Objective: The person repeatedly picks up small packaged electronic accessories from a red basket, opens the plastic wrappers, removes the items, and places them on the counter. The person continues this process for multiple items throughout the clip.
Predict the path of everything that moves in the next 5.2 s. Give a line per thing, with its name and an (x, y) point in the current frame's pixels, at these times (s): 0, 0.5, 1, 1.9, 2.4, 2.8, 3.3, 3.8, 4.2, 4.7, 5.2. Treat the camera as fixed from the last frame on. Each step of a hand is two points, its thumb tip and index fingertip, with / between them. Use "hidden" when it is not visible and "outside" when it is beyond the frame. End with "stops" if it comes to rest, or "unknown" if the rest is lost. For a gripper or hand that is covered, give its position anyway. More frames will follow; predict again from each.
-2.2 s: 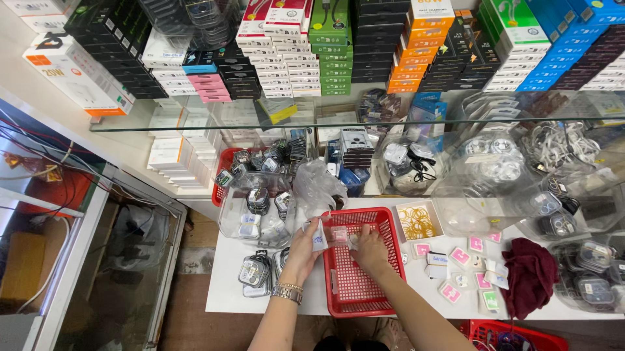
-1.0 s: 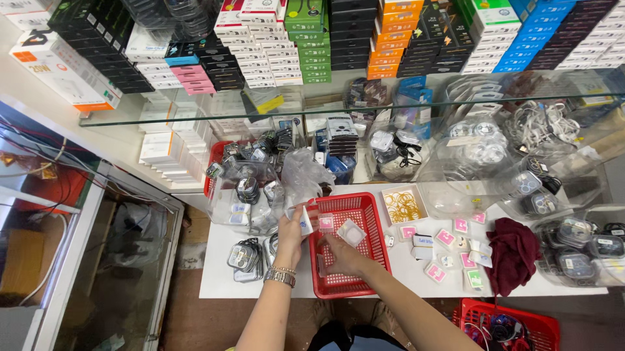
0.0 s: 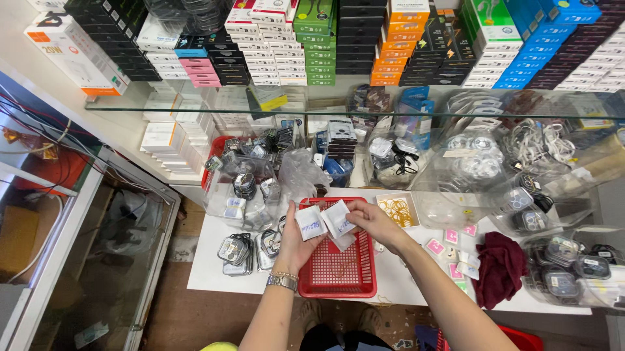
white packet with blue writing: (311, 223) (338, 217) (349, 214) (357, 202) (354, 200) (352, 206) (384, 198) (398, 209) (410, 224) (401, 230) (378, 223)
second white packet with blue writing: (338, 218) (365, 209) (356, 208) hidden hidden hidden hidden hidden hidden hidden hidden
yellow rubber band: hidden hidden hidden hidden hidden hidden (401, 186) (416, 205) (419, 204) hidden hidden
left hand: (290, 201)/(321, 203) (308, 196)/(350, 196) (336, 194)/(360, 194) (360, 190)/(369, 184) (352, 197)/(355, 193) (347, 203)/(353, 201) (378, 194)/(386, 190) (392, 205)/(403, 205) (408, 219)/(410, 215) (400, 236)/(402, 232) (380, 224)/(382, 223)
right hand: (346, 215)/(341, 216) (378, 211)/(373, 202) (359, 211)/(362, 196) (364, 205)/(358, 200) (389, 211)/(387, 207) (385, 208)/(387, 206) (398, 195)/(394, 184) (428, 195)/(411, 201) (424, 211)/(419, 195) (400, 229)/(398, 219) (379, 224)/(381, 217)

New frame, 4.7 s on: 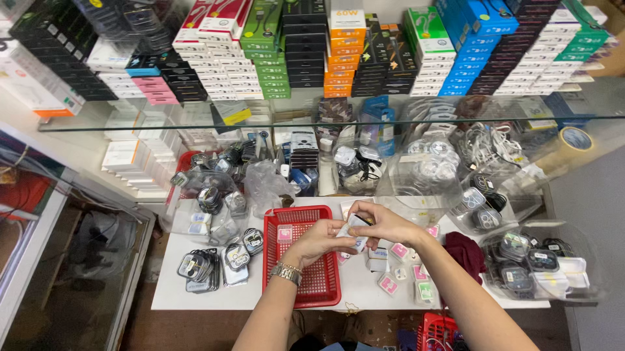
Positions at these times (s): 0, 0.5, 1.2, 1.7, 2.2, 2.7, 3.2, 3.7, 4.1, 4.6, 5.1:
white packet with blue writing: (353, 233) (334, 228) (245, 187) hidden hidden hidden hidden hidden hidden hidden hidden
translucent packet with yellow sticker: (310, 247) (310, 247) (310, 247) (310, 247) (310, 247) (310, 247) (310, 247) (310, 247) (310, 247) (303, 243) (296, 248)
stack of white packets with dark edge: (378, 258) (378, 258) (378, 258) (378, 258) (378, 258) (377, 256) (344, 213) (219, 202) (212, 213) stops
left hand: (353, 238)/(356, 235) (336, 229)/(338, 228) (224, 204)/(221, 199) (179, 204)/(187, 201) (324, 212)/(332, 214) (348, 227)/(353, 225) (337, 216)/(341, 212) (185, 206)/(191, 200) (231, 200)/(241, 206) (289, 236)/(291, 228) (289, 232)/(288, 227)
right hand: (350, 232)/(350, 222) (333, 229)/(336, 222) (249, 186)/(248, 179) (204, 213)/(193, 205) (349, 214)/(350, 211) (375, 263)/(381, 247) (352, 210)/(346, 206) (223, 199)/(219, 188) (239, 179)/(236, 172) (306, 252)/(314, 234) (303, 257)/(311, 237)

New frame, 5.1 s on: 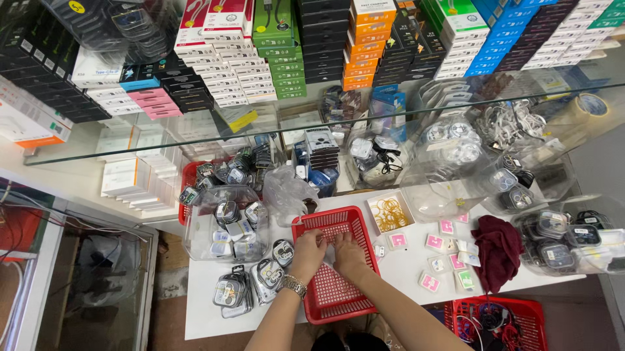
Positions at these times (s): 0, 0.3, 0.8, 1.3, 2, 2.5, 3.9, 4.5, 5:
translucent packet with yellow sticker: (329, 253) (335, 243) (337, 222) (353, 227) (433, 207) (575, 232) (408, 203) (390, 203) (385, 210)
bundle of white packets with yellow stickers: (598, 250) (598, 250) (598, 250) (598, 250) (598, 250) (598, 250) (417, 202) (395, 205) (401, 222)
left hand: (324, 239)/(321, 233) (322, 230)/(319, 224) (343, 228)/(341, 224) (350, 235)/(352, 231) (444, 209)/(449, 209) (595, 232)/(599, 231) (425, 215)/(421, 208) (402, 215)/(396, 204) (407, 228)/(403, 219)
right hand: (338, 262)/(343, 240) (345, 243)/(346, 232) (360, 225)/(356, 220) (359, 218)/(360, 218) (456, 195)/(447, 187) outside (439, 216)/(445, 210) (407, 221)/(418, 221) (454, 177)/(439, 175)

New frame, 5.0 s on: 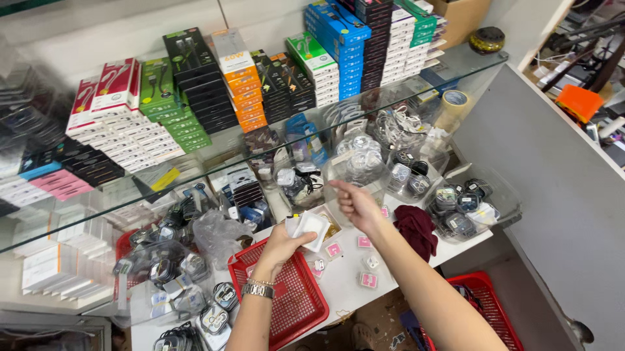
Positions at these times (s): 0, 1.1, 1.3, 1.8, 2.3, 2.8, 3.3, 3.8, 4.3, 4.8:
bundle of white packets with yellow stickers: (312, 230) (289, 233) (295, 232) (296, 227) (313, 225) (382, 196) (486, 185) (497, 200) stops
banded bundle of small white packets: (394, 242) (394, 242) (394, 242) (394, 242) (394, 242) (394, 242) (394, 242) (394, 242) (393, 241) (358, 215)
left hand: (314, 233)/(311, 227) (287, 220)/(296, 219) (301, 226)/(308, 224) (300, 228)/(300, 223) (317, 230)/(316, 222) (386, 198)/(388, 192) (485, 202)/(474, 185) (417, 190)/(422, 186) (364, 224)/(369, 222) (351, 215)/(358, 211)
right hand: (337, 180)/(327, 182) (292, 259)/(277, 206) (294, 254)/(282, 212) (306, 217)/(293, 194) (312, 233)/(315, 212) (409, 189)/(404, 180) (498, 179)/(501, 171) (449, 195)/(448, 191) (397, 252)/(397, 230) (365, 207)/(355, 197)

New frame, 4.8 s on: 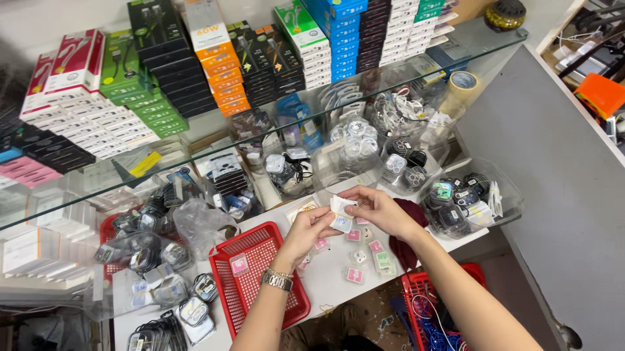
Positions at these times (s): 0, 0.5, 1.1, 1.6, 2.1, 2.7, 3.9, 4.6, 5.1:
banded bundle of small white packets: (342, 213) (294, 210) (240, 223) (209, 236) (239, 233) (271, 223) (251, 226) (256, 228) (269, 218)
left hand: (331, 216)/(340, 211) (284, 222)/(284, 210) (210, 235)/(216, 228) (191, 244)/(202, 233) (221, 242)/(223, 229) (254, 230)/(264, 219) (239, 228)/(249, 221) (249, 227)/(251, 221) (256, 221)/(263, 212)
right hand: (345, 210)/(336, 197) (293, 210)/(287, 195) (230, 224)/(223, 215) (185, 250)/(186, 241) (229, 225)/(234, 225) (267, 197)/(273, 192) (303, 222)/(300, 220) (301, 220)/(302, 219) (274, 210)/(274, 213)

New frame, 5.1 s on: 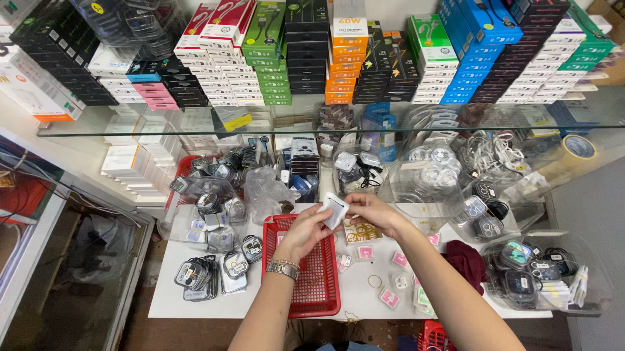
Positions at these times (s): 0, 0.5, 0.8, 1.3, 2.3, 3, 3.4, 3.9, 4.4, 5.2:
banded bundle of small white packets: (333, 211) (328, 206) (332, 212) (334, 214) (308, 198) (292, 208) (206, 204) (213, 212) (219, 221) (219, 221)
left hand: (329, 210)/(336, 203) (328, 207)/(332, 201) (334, 218)/(331, 207) (328, 213)/(337, 204) (304, 196)/(304, 191) (300, 218)/(287, 207) (180, 204)/(177, 199) (209, 203)/(210, 200) (319, 217)/(324, 215) (337, 237)/(346, 237)
right hand: (347, 206)/(344, 208) (353, 207)/(347, 190) (331, 225)/(333, 209) (338, 218)/(341, 214) (356, 189)/(348, 193) (296, 205)/(295, 190) (210, 199)/(210, 191) (222, 194)/(222, 190) (374, 245)/(379, 248) (375, 249)/(374, 241)

